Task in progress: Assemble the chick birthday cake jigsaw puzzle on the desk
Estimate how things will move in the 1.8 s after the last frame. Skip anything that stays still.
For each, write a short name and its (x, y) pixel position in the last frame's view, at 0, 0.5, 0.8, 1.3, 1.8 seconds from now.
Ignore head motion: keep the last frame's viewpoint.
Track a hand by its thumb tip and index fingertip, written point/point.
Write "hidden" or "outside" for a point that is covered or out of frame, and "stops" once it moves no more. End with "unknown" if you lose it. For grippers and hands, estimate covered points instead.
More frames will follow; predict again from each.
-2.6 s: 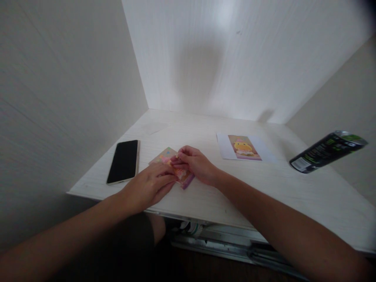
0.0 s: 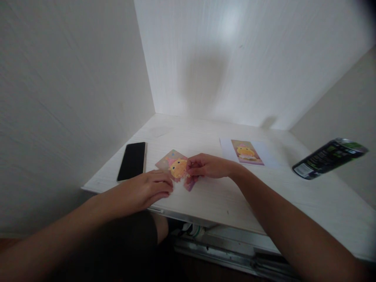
left hand: (170, 193)/(176, 196) (183, 212)/(192, 189) (185, 213)/(192, 188) (186, 212)/(190, 190) (180, 200)/(182, 186)
right hand: (185, 175)/(189, 177) (189, 167)/(191, 168) stops

